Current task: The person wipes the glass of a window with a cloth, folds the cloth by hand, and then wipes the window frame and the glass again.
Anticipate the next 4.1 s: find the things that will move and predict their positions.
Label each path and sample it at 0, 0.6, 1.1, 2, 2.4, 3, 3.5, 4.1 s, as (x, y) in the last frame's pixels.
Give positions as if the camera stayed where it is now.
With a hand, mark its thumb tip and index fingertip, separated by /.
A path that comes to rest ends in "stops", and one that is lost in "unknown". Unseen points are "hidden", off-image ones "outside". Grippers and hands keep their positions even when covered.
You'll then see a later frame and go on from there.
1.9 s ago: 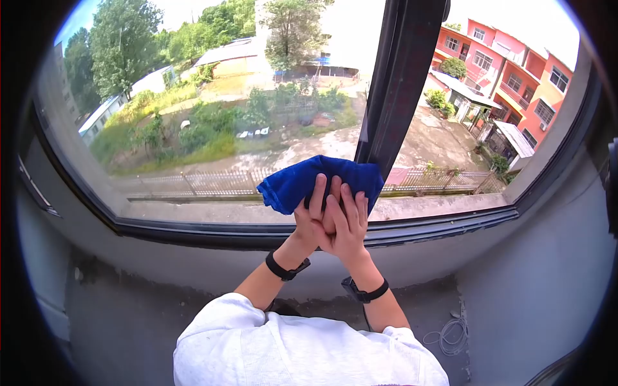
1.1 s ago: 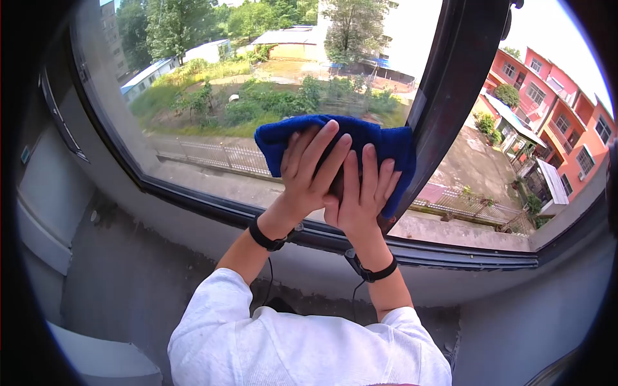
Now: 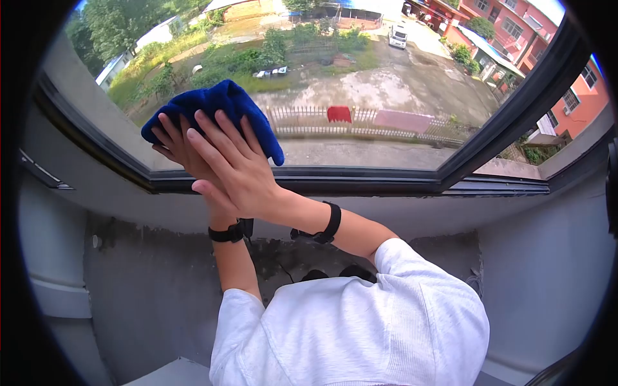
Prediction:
blue cloth: (212, 116) (408, 89) (514, 123) (291, 121) (166, 139) (444, 98) (450, 107) (157, 128)
left hand: (232, 119)/(202, 103) (426, 100)/(403, 59) (534, 72)/(553, 54) (307, 129)/(296, 101) (176, 133)/(148, 121) (455, 115)/(451, 76) (465, 123)/(467, 92) (169, 127)/(137, 117)
right hand: (196, 189)/(194, 132) (392, 135)/(433, 88) (517, 82)/(558, 73) (275, 160)/(294, 119) (162, 177)/(156, 136) (432, 131)/(478, 99) (438, 135)/(494, 113) (153, 157)/(147, 129)

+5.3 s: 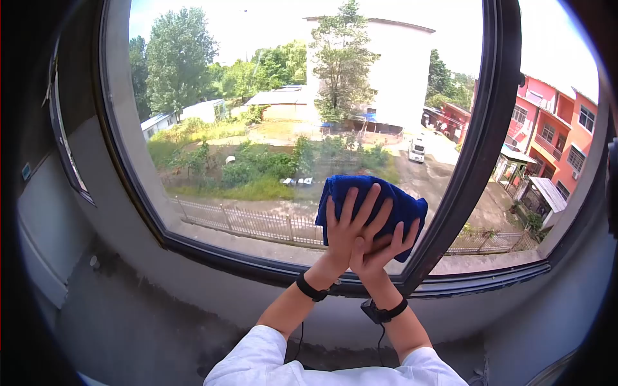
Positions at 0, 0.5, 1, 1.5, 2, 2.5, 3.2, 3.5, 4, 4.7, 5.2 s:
blue cloth: (372, 212) (185, 192) (256, 189) (411, 196) (205, 181) (262, 189) (338, 222) (337, 223) (339, 223) (351, 221) (320, 206)
left hand: (391, 231)/(386, 201) (191, 197)/(174, 179) (263, 197)/(239, 171) (423, 209)/(421, 179) (223, 189)/(199, 162) (254, 206)/(254, 176) (47, 271)/(57, 183) (42, 267)/(49, 180) (59, 253)/(71, 165) (216, 309)/(271, 229) (302, 231)/(298, 221)
right hand: (360, 238)/(402, 223) (177, 218)/(175, 195) (243, 219)/(250, 192) (403, 226)/(442, 200) (199, 208)/(193, 187) (253, 225)/(280, 189) (322, 233)/(354, 206) (323, 231)/(354, 204) (326, 233)/(357, 206) (325, 233)/(357, 207) (303, 218)/(323, 191)

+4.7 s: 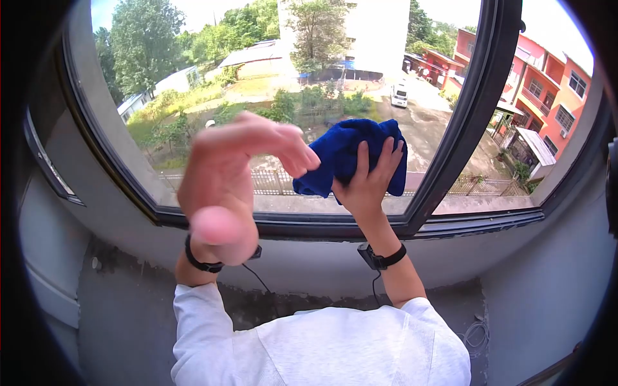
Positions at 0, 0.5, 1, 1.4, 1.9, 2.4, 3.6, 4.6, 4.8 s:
blue cloth: (353, 156) (318, 143) (177, 133) (364, 111) (325, 117) (164, 134) (205, 135) (375, 142) (240, 137)
left hand: (226, 276)/(286, 150) (302, 173)/(296, 162) (183, 149)/(161, 137) (373, 131)/(379, 101) (331, 141)/(318, 106) (168, 143)/(149, 118) (205, 150)/(199, 125) (384, 161)/(390, 139) (240, 153)/(237, 129)
right hand: (326, 173)/(360, 141) (301, 159)/(321, 125) (178, 153)/(163, 130) (365, 128)/(369, 102) (335, 133)/(333, 107) (167, 150)/(152, 133) (207, 154)/(199, 135) (373, 155)/(404, 137) (243, 156)/(240, 133)

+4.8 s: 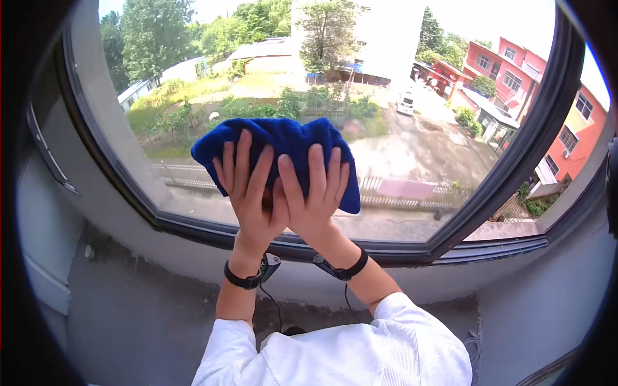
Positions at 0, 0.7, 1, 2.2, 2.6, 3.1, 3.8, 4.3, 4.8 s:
blue cloth: (278, 159) (410, 168) (444, 188) (482, 190) (307, 176) (253, 165) (383, 193) (248, 180) (454, 194)
left hand: (276, 180)/(275, 148) (429, 191)/(431, 157) (452, 207)/(460, 184) (489, 203)/(497, 178) (309, 179)/(289, 150) unknown
right hand: (278, 183)/(281, 156) (425, 190)/(444, 172) (444, 205)/(471, 193) (489, 218)/(516, 196) (284, 209)/(306, 171) (229, 206)/(247, 162) (363, 219)/(419, 200) (238, 212)/(257, 183) (451, 218)/(494, 204)

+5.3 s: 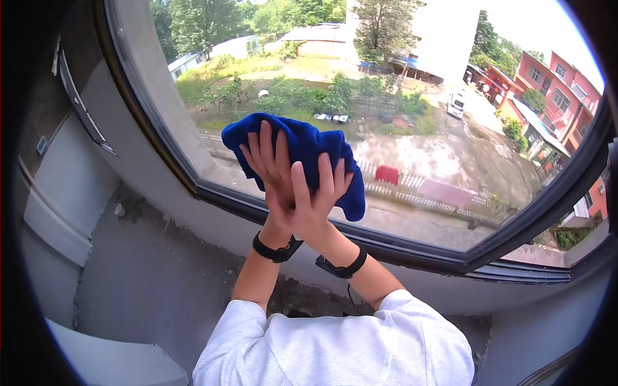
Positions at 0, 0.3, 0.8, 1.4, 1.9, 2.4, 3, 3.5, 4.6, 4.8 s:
blue cloth: (295, 159) (290, 164) (525, 195) (458, 236) (287, 195) (200, 177) (439, 203) (495, 210) (280, 159) (390, 184)
left hand: (331, 167)/(281, 131) (314, 172)/(270, 147) (533, 205)/(543, 172) (465, 244)/(469, 227) (317, 212)/(292, 185) (222, 180)/(191, 158) (456, 227)/(460, 196) (504, 227)/(513, 206) (301, 158)/(269, 133) (405, 193)/(373, 157)
right hand: (276, 187)/(292, 163) (275, 187)/(275, 164) unknown

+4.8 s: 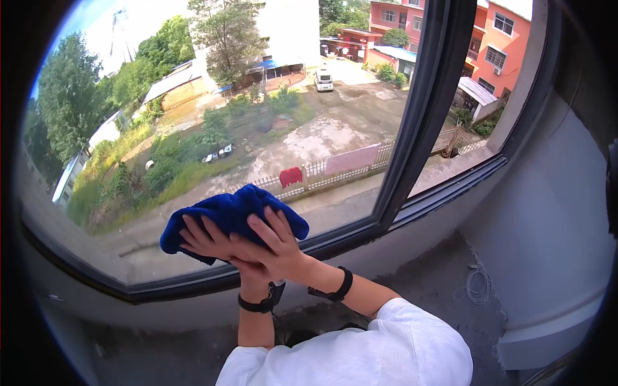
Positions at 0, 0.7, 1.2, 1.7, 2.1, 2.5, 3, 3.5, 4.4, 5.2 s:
blue cloth: (234, 220) (301, 215) (103, 271) (97, 257) (289, 185) (360, 176) (208, 227) (103, 278) (356, 193) (162, 253)
left hand: (248, 220)/(205, 209) (322, 225)/(318, 202) (116, 270)/(89, 264) (124, 261)/(89, 251) (325, 195)/(305, 162) (388, 194)/(391, 166) (245, 240)/(212, 219) (116, 275)/(86, 277) (381, 207)/(381, 174) (197, 262)/(153, 244)
right hand: (237, 259)/(233, 236) (303, 256)/(324, 221) (118, 299)/(106, 285) (128, 289)/(113, 270) (324, 245)/(345, 199) (373, 229)/(391, 192) (206, 271)/(216, 236) (123, 310)/(109, 292) (352, 235)/(381, 204) (179, 289)/(173, 275)

